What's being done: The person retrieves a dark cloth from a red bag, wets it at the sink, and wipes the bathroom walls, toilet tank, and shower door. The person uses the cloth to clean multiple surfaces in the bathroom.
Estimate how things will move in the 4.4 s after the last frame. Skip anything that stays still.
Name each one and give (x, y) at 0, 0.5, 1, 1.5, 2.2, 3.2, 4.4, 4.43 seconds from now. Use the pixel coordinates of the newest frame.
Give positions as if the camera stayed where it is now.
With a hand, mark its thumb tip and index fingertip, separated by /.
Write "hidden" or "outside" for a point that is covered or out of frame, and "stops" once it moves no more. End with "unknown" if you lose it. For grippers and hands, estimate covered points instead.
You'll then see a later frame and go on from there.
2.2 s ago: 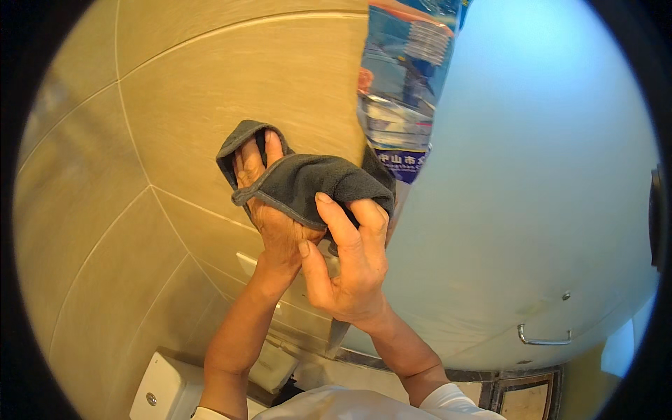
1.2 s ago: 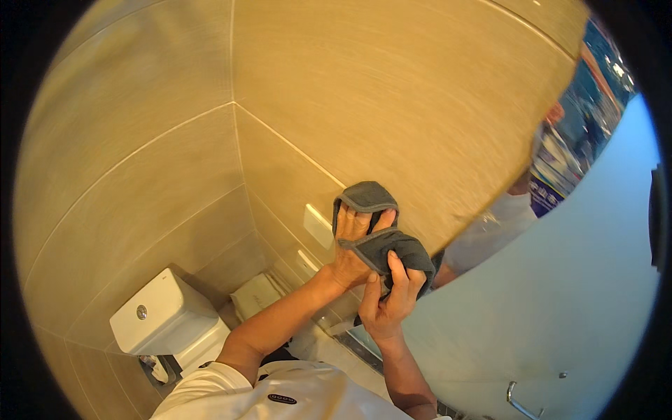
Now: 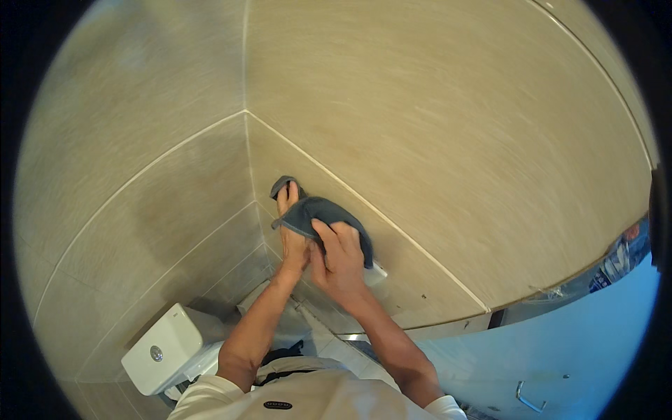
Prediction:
dark gray cloth: (317, 214) (413, 295) (436, 315) (381, 307) (332, 266) (388, 329) (334, 306) (339, 309)
left hand: (320, 213)/(291, 183) (416, 306)/(406, 271) (441, 335)/(444, 307) (380, 320)/(377, 295) (331, 274)/(325, 242) (384, 339)/(375, 316) (329, 311)/(326, 297) (333, 313)/(330, 298)
right hand: (318, 245)/(317, 222) (416, 319)/(423, 308) (441, 340)/(447, 331) (381, 322)/(385, 310) (329, 298)/(341, 277) (384, 341)/(389, 330) (337, 326)/(341, 309) (340, 327)/(344, 311)

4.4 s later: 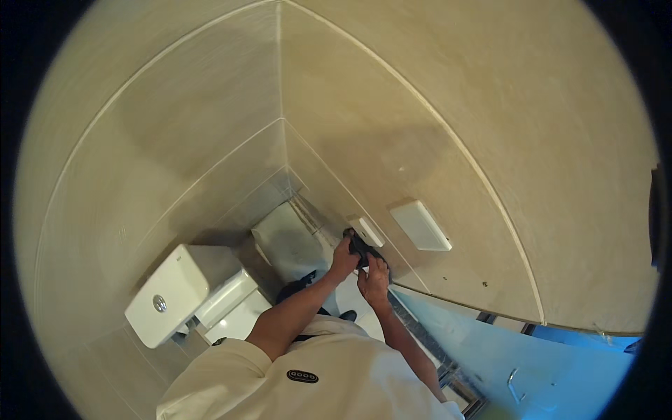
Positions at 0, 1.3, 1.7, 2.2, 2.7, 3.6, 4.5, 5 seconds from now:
dark gray cloth: (363, 250) (546, 306) (488, 297) (569, 299) (548, 300) (541, 301) (551, 312) (442, 287)
left hand: (355, 252)/(354, 235) (529, 312)/(543, 288) (475, 309)/(484, 287) (556, 319)/(585, 295) (545, 325)/(568, 310) (534, 317)/(556, 313) (535, 320)/(556, 311) (433, 301)/(445, 294)
right hand: (362, 271)/(369, 254) (540, 337)/(576, 324) (483, 326)/(511, 314) (554, 336)/(585, 336) (547, 329)/(575, 321) (540, 319)/(564, 297) (538, 322)/(570, 306) (447, 300)/(459, 283)

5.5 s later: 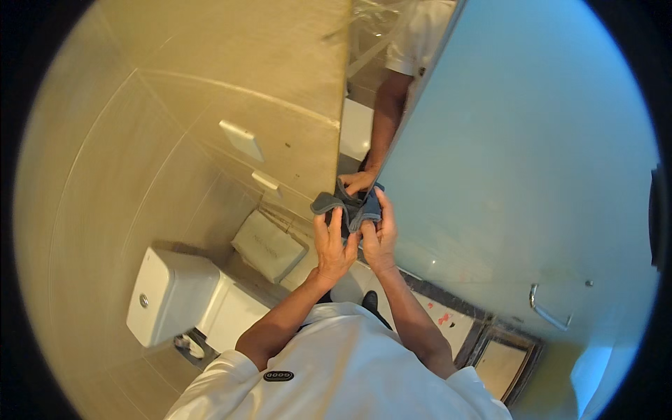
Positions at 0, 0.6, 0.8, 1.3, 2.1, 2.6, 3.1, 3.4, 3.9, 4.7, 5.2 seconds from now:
dark gray cloth: (350, 207) (349, 209) (348, 209) (349, 222) (349, 219) (347, 223) (350, 217) (348, 209) (354, 169) (343, 191) (356, 204)
left hand: (350, 230)/(337, 207) (361, 225)/(334, 208) (360, 223)/(335, 207) (357, 232)/(331, 218) (356, 228)/(329, 217) (347, 231)/(332, 218) (355, 229)/(337, 216) (346, 224)/(334, 206) (364, 200)/(356, 170) (344, 215)/(333, 186) (352, 225)/(337, 200)
right hand: (367, 220)/(375, 193) (364, 214)/(365, 193) (365, 213)/(366, 192) (362, 225)/(357, 214) (360, 220)/(359, 208) (354, 231)/(356, 218) (358, 227)/(363, 215) (358, 221)/(364, 210) (378, 180)/(393, 152) (355, 199)/(366, 181) (369, 204)/(377, 187)

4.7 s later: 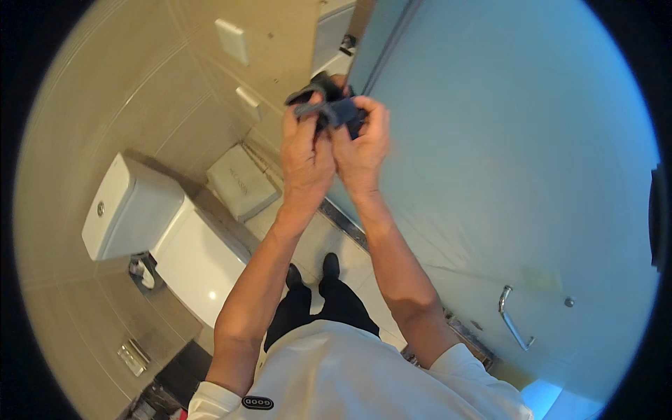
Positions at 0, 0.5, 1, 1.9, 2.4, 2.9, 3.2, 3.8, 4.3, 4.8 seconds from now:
dark gray cloth: (329, 108) (338, 127) (385, 121) (472, 189) (525, 258) (536, 289) (542, 298) (551, 320) (555, 334) (550, 340)
left hand: (322, 134)/(318, 97) (328, 149)/(318, 115) (377, 114)/(370, 75) (464, 199)/(499, 188) (520, 261)/(543, 266) (527, 297)/(542, 292) (532, 306)/(548, 306) (543, 326)/(555, 326) (545, 340)/(557, 340) (544, 346)/(554, 347)
right hand: (340, 122)/(356, 106) (353, 133)/(367, 118) (399, 140)/(423, 120) (474, 212)/(484, 211) (521, 269)/(524, 268) (534, 294)/(536, 295) (539, 304)/(543, 305) (549, 324)/(551, 326) (552, 337)/(554, 338) (549, 343)/(550, 344)

